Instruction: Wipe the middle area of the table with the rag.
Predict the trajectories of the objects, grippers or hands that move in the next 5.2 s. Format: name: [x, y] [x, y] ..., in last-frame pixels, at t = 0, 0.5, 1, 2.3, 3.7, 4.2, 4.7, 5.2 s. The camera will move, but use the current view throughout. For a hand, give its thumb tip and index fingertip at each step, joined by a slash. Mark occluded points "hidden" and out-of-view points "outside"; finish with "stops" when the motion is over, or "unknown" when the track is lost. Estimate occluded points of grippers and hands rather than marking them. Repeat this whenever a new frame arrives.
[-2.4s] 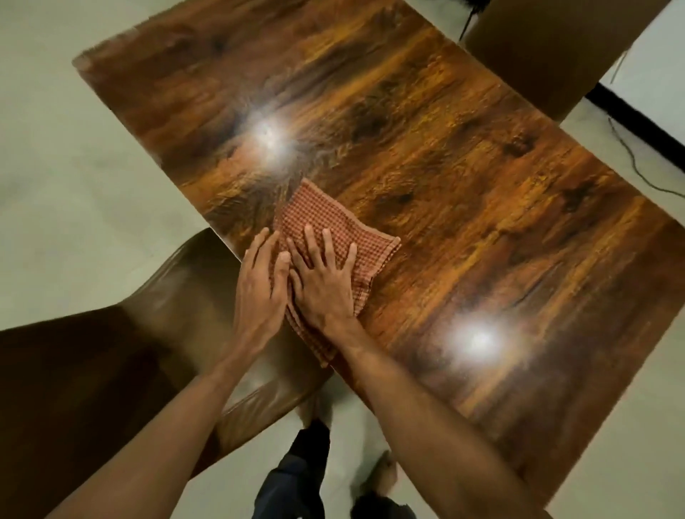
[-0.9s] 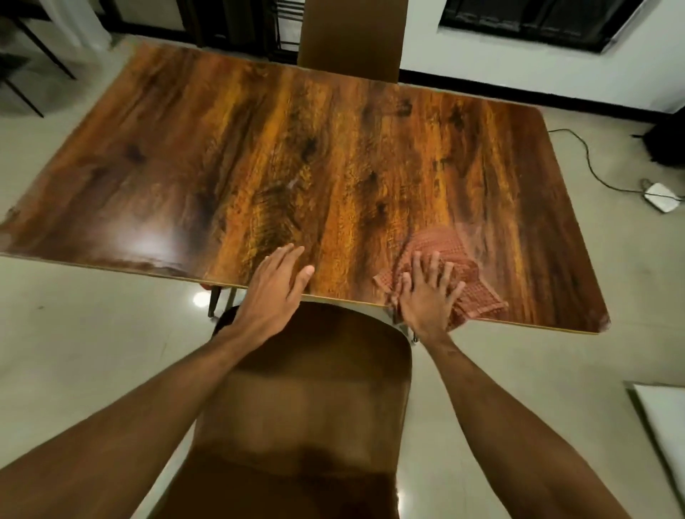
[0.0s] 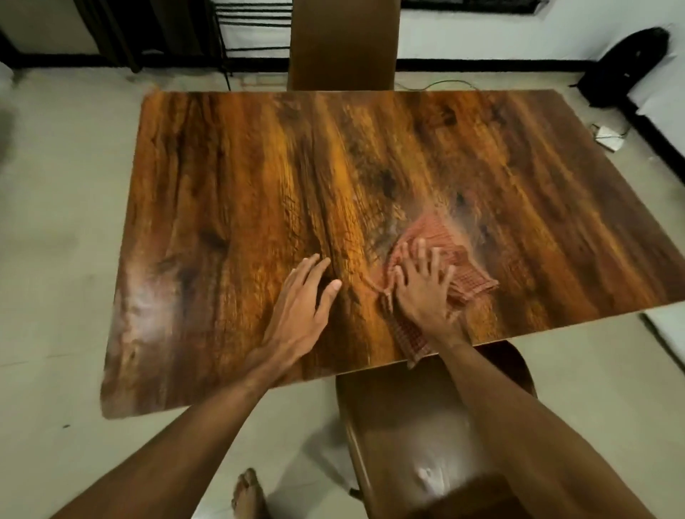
red checkered rag: [430, 276] [366, 220] [361, 140] [395, 176] [205, 148] [312, 202] [237, 215] [147, 340]
left hand: [334, 280]/[325, 257] [317, 209]/[313, 195] [328, 121]/[323, 112] [326, 141]/[323, 131] [119, 124]/[117, 115] [211, 178]/[208, 167] [140, 228]/[136, 214] [56, 295]/[59, 273]
right hand: [400, 268]/[408, 243] [339, 215]/[343, 193] [346, 128]/[349, 114] [373, 175]/[381, 163] [188, 155]/[190, 137] [295, 215]/[295, 194] [209, 220]/[211, 195] [108, 385]/[104, 348]

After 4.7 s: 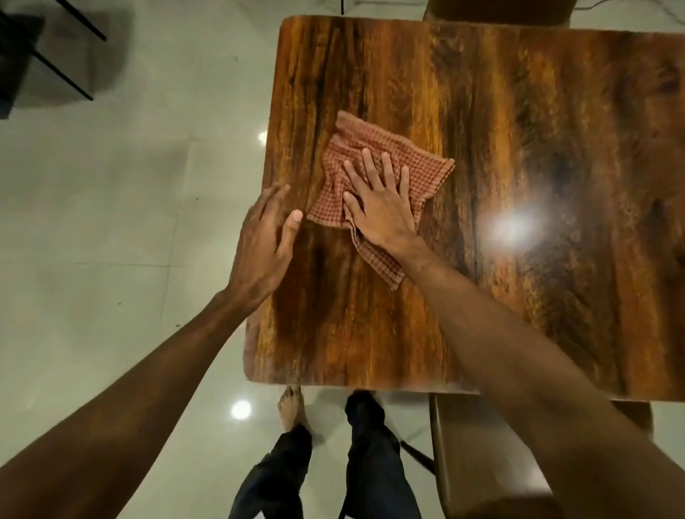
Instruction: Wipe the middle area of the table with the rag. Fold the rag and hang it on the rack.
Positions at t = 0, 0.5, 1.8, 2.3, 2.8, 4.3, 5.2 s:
red checkered rag: [378, 190] [285, 315] [473, 169] [400, 146] [384, 146] outside outside
left hand: [298, 208]/[286, 184] [223, 272]/[219, 243] [384, 160]/[370, 142] [351, 154]/[350, 173] [345, 132]/[346, 143] outside outside
right hand: [349, 194]/[353, 162] [251, 351]/[246, 314] [447, 158]/[467, 134] [442, 119]/[461, 99] [431, 146]/[433, 127] outside outside

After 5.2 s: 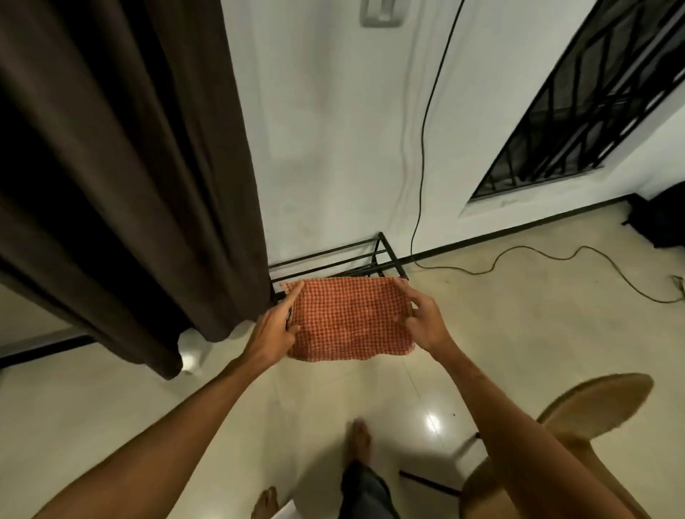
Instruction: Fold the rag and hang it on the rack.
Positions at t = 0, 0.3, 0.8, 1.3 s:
red checkered rag: [349, 318] [346, 291] [338, 302] [339, 292]
left hand: [297, 328]/[297, 280] [319, 301]/[310, 275] [311, 312]/[311, 294] [313, 307]/[310, 295]
right hand: [404, 322]/[395, 286] [385, 295]/[375, 275] [367, 299]/[361, 288] [371, 292]/[365, 281]

